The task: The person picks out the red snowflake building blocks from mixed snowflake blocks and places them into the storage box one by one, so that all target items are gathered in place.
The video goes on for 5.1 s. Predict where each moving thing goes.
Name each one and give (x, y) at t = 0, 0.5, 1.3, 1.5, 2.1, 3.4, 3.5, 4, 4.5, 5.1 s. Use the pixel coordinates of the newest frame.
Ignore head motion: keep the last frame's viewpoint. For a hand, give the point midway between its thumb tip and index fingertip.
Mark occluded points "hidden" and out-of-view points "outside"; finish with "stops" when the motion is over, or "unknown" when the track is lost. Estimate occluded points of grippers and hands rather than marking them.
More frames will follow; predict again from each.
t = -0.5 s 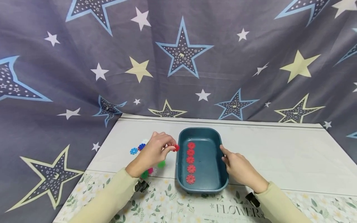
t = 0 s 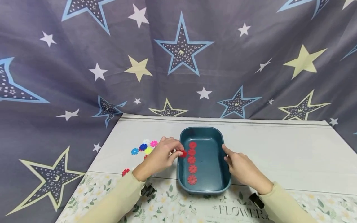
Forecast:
red snowflake block: (183, 154) (185, 156) (189, 161) (198, 168) (211, 186) stops
red snowflake block: (126, 173) (126, 173) (126, 173) (126, 173) (126, 173) (126, 173) (127, 172) (127, 171) (129, 170) (151, 156)

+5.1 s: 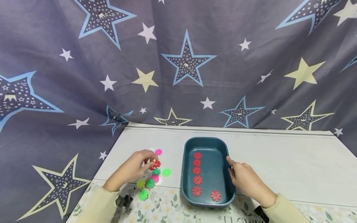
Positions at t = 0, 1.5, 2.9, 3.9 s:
red snowflake block: (156, 164) (215, 187) stops
red snowflake block: (147, 157) (147, 157) (151, 159) (207, 169)
left hand: (153, 162) (209, 177) (147, 161) (204, 170)

